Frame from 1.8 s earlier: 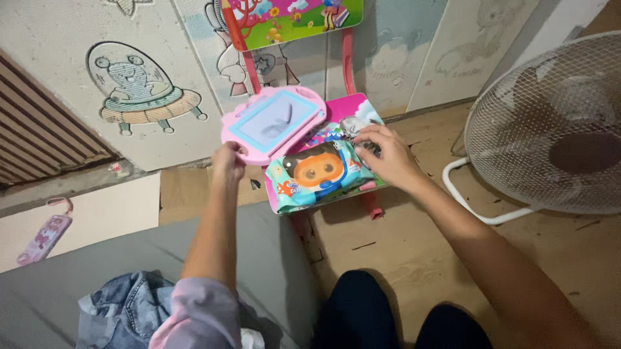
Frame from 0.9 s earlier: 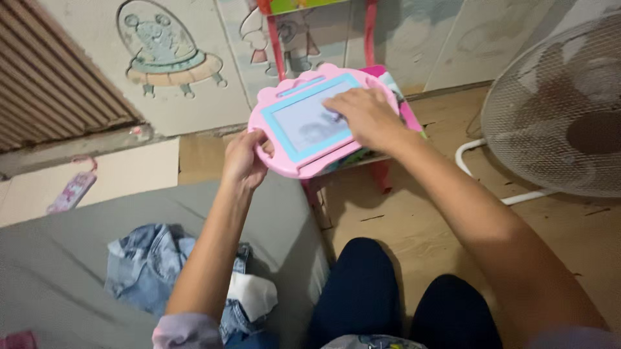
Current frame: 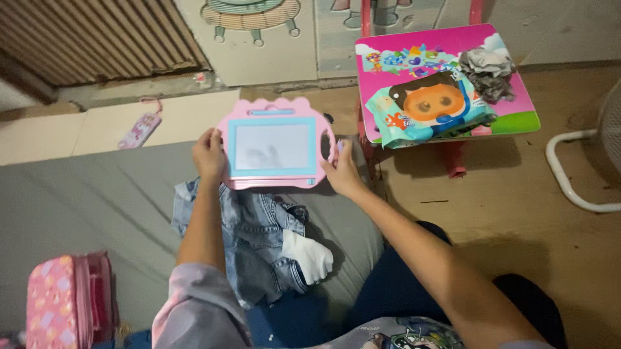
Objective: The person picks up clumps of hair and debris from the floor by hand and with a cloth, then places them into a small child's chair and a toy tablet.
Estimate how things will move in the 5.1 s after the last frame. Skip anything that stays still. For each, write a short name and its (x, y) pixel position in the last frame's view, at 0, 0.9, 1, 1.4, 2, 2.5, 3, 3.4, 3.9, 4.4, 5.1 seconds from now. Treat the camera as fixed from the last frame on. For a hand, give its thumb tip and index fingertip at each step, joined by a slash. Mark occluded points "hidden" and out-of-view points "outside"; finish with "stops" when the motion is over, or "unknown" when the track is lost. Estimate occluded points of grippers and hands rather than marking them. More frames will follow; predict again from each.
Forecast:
pink magnetic drawing tablet: (275, 145) (285, 162) stops
small lilac stylus: (341, 147) (316, 200) (313, 207) stops
blue denim shorts: (250, 242) (255, 235) (252, 224) (262, 285) (214, 304) (253, 244) (167, 278) outside (147, 325) hidden hidden
white wet wipe: (308, 256) (295, 248) (285, 251) (351, 205) (379, 261) (379, 261) (361, 193) (360, 172) (399, 150) (430, 139) (495, 84)
left hand: (217, 133)/(220, 134) (254, 205)/(249, 181) (234, 184)/(227, 154) (179, 218)/(175, 166) outside (270, 250)/(261, 219) (164, 261)/(170, 248) (110, 283)/(75, 260) (380, 135)/(379, 134) (405, 138)/(375, 102) (347, 63)/(363, 47)
right hand: (322, 162)/(337, 146) (305, 235)/(300, 211) (299, 248)/(299, 204) (325, 197)/(310, 152) (368, 171)/(350, 158) (367, 243)/(357, 225) (358, 180)/(354, 177) (359, 156)/(353, 156) (413, 115)/(406, 122) (447, 106)/(437, 105) (524, 7)/(502, 17)

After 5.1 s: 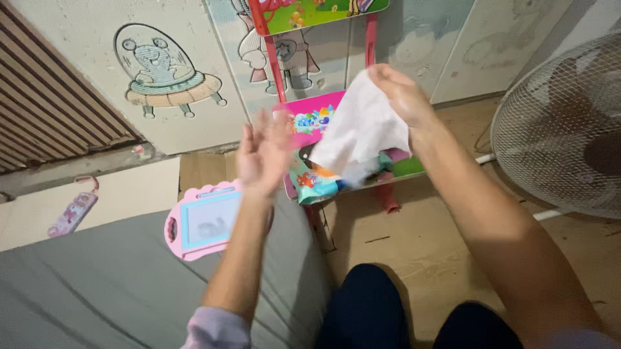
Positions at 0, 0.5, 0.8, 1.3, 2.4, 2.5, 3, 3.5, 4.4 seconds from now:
white wet wipe: (361, 131) (337, 133) (325, 166) (326, 163) (304, 176) (308, 173) (346, 154) (319, 161) (330, 155)
clump of dirty gray wipes: (375, 125) (376, 125) (377, 125) (378, 130) (322, 162) (328, 159) (331, 155) (314, 157) (331, 152)
left hand: (246, 125)/(262, 109) (281, 148)/(288, 146) (285, 154)/(289, 151) (293, 175)/(280, 148) (301, 181)/(276, 144) (314, 173)/(281, 136) (322, 166)/(315, 154) (307, 172)/(303, 145) (320, 162)/(318, 144)
right hand: (374, 70)/(363, 77) (359, 76)/(355, 73) (398, 147)/(373, 97) (383, 137)/(370, 124) (346, 178)/(308, 148) (351, 178)/(313, 140) (381, 139)/(368, 129) (327, 157)/(322, 151) (341, 159)/(344, 138)

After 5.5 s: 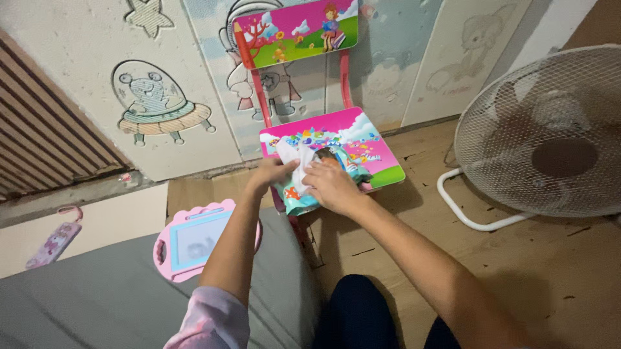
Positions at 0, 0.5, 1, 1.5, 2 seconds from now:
white wet wipe: (299, 165) (309, 170) (313, 166) (317, 166) (324, 172)
clump of dirty gray wipes: (303, 170) (308, 168) (312, 172) (318, 169) hidden
left hand: (297, 164)/(291, 170) (302, 170)/(306, 162) (306, 180)/(305, 167) (307, 169)/(308, 164) (328, 178)/(319, 144)
right hand: (308, 195)/(307, 183) (311, 171)/(312, 161) (308, 190)/(311, 173) (315, 178)/(317, 159) (325, 162)/(325, 155)

